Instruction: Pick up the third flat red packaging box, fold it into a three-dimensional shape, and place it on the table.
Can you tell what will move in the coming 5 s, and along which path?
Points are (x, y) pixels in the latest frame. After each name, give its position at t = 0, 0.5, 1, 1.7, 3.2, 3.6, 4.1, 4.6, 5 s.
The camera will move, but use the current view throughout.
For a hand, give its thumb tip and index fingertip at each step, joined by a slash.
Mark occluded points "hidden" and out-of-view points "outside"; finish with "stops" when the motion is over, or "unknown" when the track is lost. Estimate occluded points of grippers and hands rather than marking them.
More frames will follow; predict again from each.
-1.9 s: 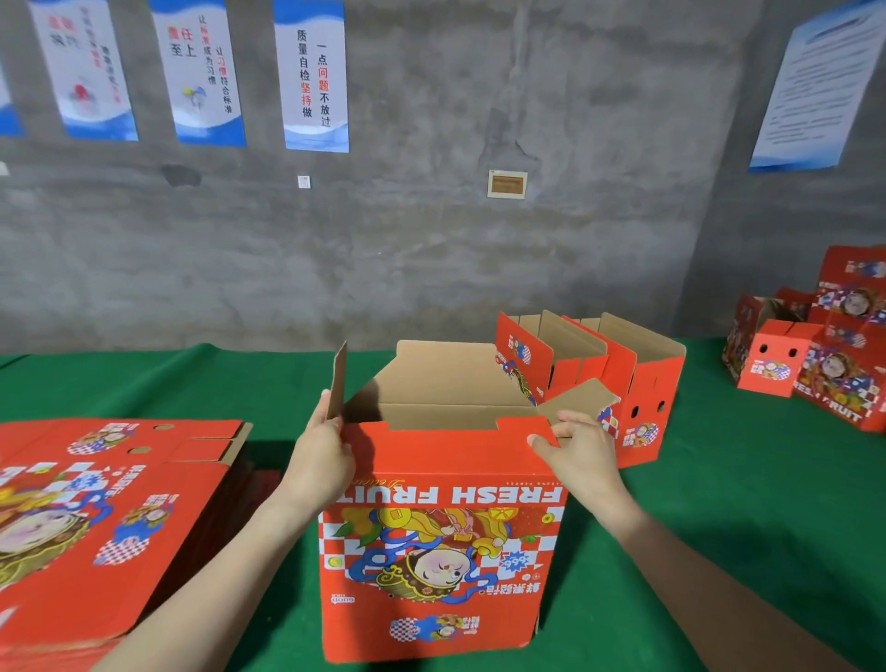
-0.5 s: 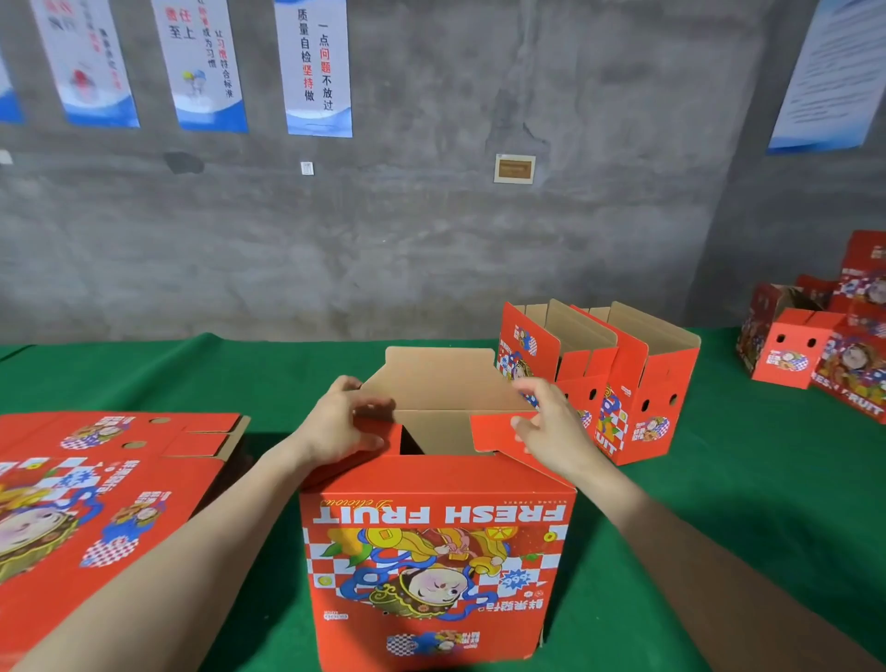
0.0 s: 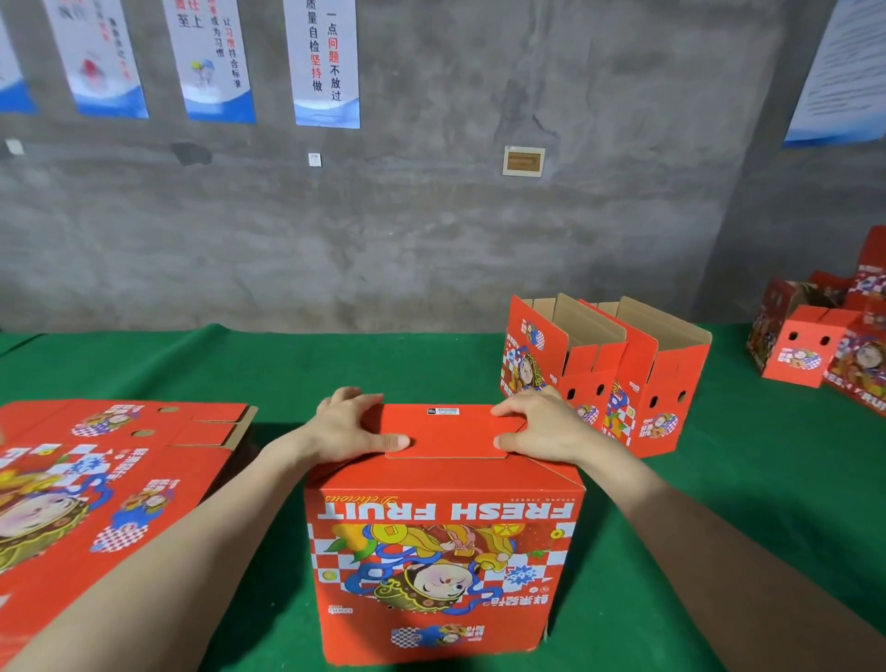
red fresh fruit box: (440, 524) (440, 528) (440, 526) (424, 466) (447, 457) (456, 451) (497, 414) (515, 384) (539, 377)
left hand: (407, 440)/(382, 400) (412, 450)/(386, 401) (397, 409)/(371, 388) (345, 388)/(319, 438) (416, 432)/(418, 447) (413, 442)/(425, 447) (480, 380)/(484, 381) (509, 351)/(506, 357) (521, 345)/(526, 348)
right hand: (492, 438)/(489, 408) (490, 458)/(495, 394) (515, 411)/(504, 392) (528, 419)/(517, 454) (469, 560)/(438, 508) (476, 561)/(443, 499) (519, 497)/(483, 443) (543, 444)/(513, 402) (577, 434)/(565, 400)

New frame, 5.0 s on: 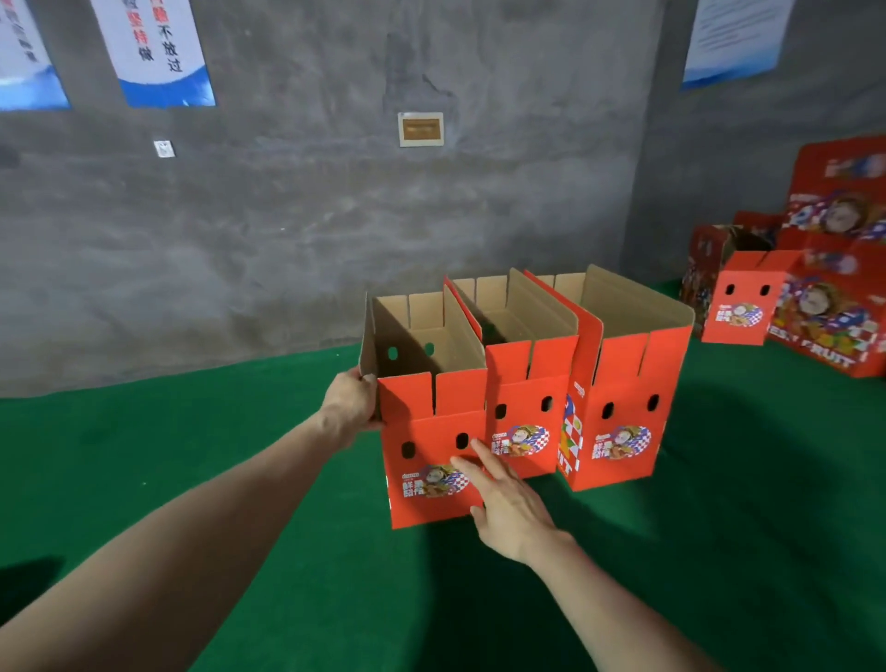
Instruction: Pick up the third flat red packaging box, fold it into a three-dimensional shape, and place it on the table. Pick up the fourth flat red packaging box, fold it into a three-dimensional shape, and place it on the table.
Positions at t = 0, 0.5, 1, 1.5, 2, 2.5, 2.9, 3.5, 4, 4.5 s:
red fresh fruit box: (428, 406) (415, 397) (446, 380) (447, 371) stops
red fresh fruit box: (519, 371) (515, 384) (538, 362) stops
red fresh fruit box: (619, 377) (649, 374) (611, 495) stops
left hand: (368, 377)/(381, 379) (361, 371)/(364, 376) (405, 343)/(411, 344) (375, 377)/(381, 379) outside unknown
right hand: (474, 505)/(452, 451) (568, 441)/(612, 414) (515, 441)/(516, 396) (527, 416)/(527, 403) (32, 628)/(23, 625) unknown

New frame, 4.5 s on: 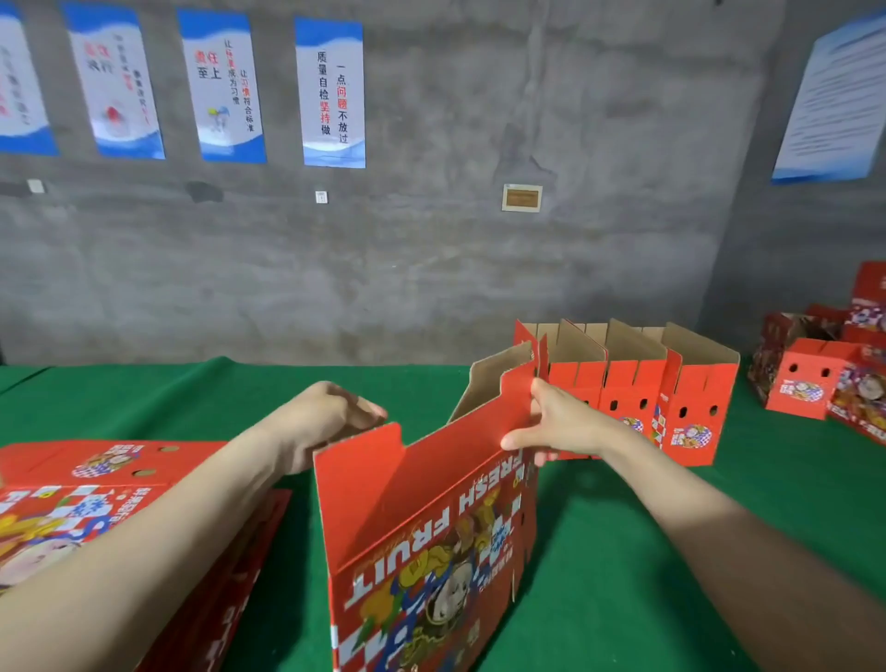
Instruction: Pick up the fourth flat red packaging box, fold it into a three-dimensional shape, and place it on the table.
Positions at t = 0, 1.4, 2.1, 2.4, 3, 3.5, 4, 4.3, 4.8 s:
red fresh fruit box: (432, 527) (430, 547) (433, 550) (432, 553) (433, 544) (442, 564) stops
left hand: (372, 428)/(380, 428) (298, 455)/(309, 437) (339, 470)/(349, 433) (361, 463)/(367, 463) (368, 473)/(391, 410) (360, 463)/(370, 449) (409, 487)/(378, 434) (403, 487)/(379, 438) (384, 452)/(377, 432)
right hand: (497, 447)/(511, 408) (521, 468)/(518, 436) (453, 464)/(454, 412) (451, 475)/(457, 415) (558, 446)/(533, 431) (529, 461)/(513, 423) (485, 486)/(487, 433) (479, 475)/(487, 435) (495, 455)/(487, 435)

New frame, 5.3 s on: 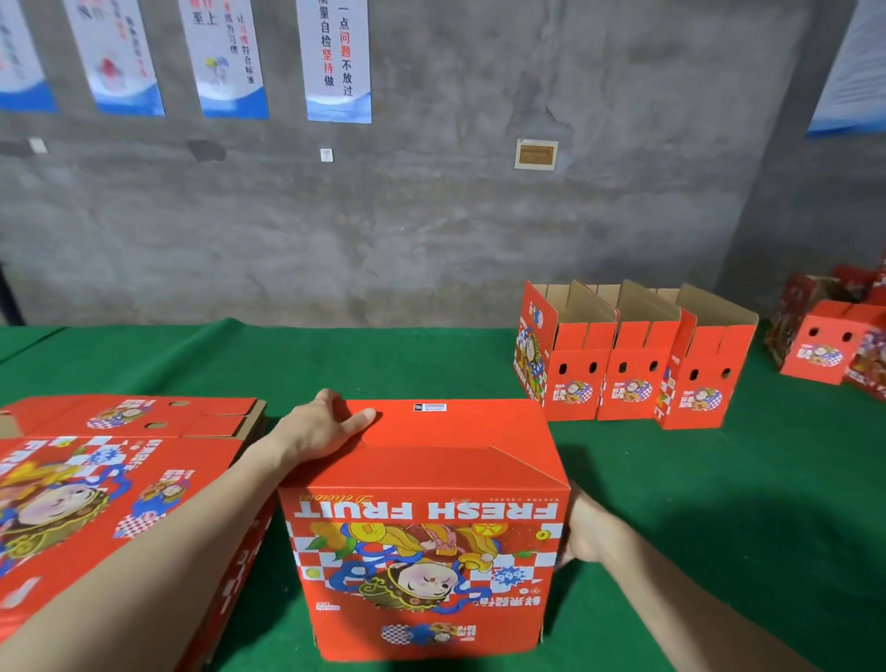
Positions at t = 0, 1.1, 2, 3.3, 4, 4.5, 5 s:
red fresh fruit box: (426, 524) (451, 397) (457, 458) (521, 354) stops
red fresh fruit box: (100, 492) (100, 492) (100, 492) (100, 492) (100, 492) (41, 545) (163, 542)
left hand: (371, 408)/(336, 405) (323, 428)/(338, 425) (458, 425)/(441, 431) (493, 366)/(511, 338) (430, 390)/(426, 368) (106, 493)/(98, 489) (140, 530)/(147, 508)
right hand: (528, 463)/(516, 520) (493, 404)/(515, 340) (470, 536)/(441, 496) (524, 419)/(506, 374) (450, 363)/(446, 362) (168, 512)/(170, 483) outside/(149, 545)

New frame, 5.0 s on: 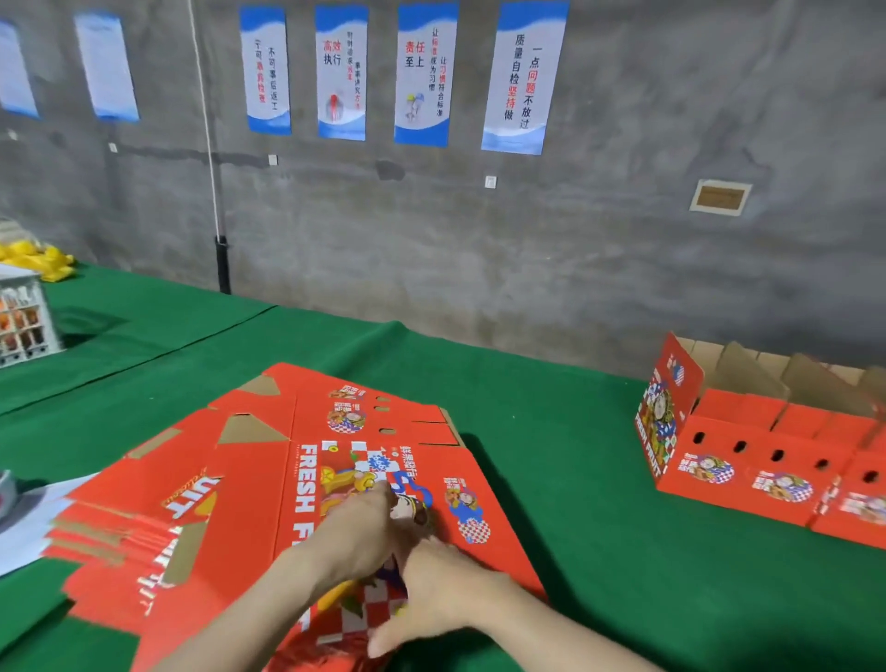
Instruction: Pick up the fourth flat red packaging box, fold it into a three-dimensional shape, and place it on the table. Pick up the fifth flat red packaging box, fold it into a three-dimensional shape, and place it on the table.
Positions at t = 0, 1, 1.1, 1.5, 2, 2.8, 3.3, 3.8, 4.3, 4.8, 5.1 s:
red fresh fruit box: (339, 513) (584, 510) (588, 517) (590, 508) (615, 542) (642, 557) (640, 557) (604, 558) (597, 560) (600, 582) (590, 555)
left hand: (391, 514)/(390, 494) (560, 491)/(561, 483) (568, 505)/(577, 470) (640, 495)/(697, 459) (671, 478)/(700, 486) (557, 406)/(556, 410) (603, 466)/(546, 424) (556, 456)/(569, 460) (551, 475)/(574, 426) (622, 472)/(589, 497) (617, 473)/(626, 445)
right hand: (371, 648)/(388, 529) (692, 640)/(694, 560) outside/(693, 580) (745, 500)/(754, 434) (764, 486)/(782, 460) (875, 538)/outside (845, 515)/(884, 493) (858, 566)/(853, 537) (818, 559)/(764, 495) (732, 544)/(701, 451) (744, 520)/(726, 456)

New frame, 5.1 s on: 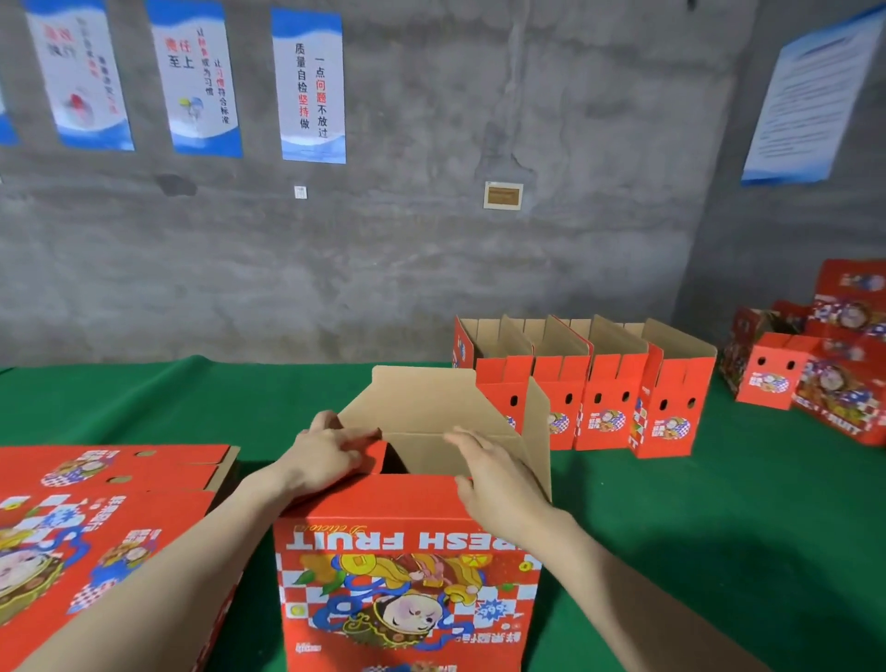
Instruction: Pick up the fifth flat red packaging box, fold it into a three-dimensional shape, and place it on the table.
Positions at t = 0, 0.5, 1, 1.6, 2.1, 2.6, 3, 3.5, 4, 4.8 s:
red fresh fruit box: (411, 538) (415, 539) (419, 557) (422, 554) (422, 554) (416, 555) (398, 476) (420, 441) (442, 481) (421, 491)
left hand: (368, 459)/(379, 430) (368, 459)/(371, 408) (338, 446)/(349, 440) (386, 467)/(364, 425) (382, 465)/(364, 429) (340, 435)/(316, 483) (298, 407)/(283, 461) (297, 445)/(309, 450) (401, 435)/(429, 464) (396, 460)/(379, 417)
right hand: (459, 468)/(443, 418) (473, 454)/(498, 376) (503, 396)/(496, 395) (468, 483)/(463, 426) (465, 467)/(466, 425) (515, 447)/(503, 486) (503, 405)/(502, 412) (496, 434)/(502, 354) (439, 548)/(405, 496) (450, 611)/(408, 549)

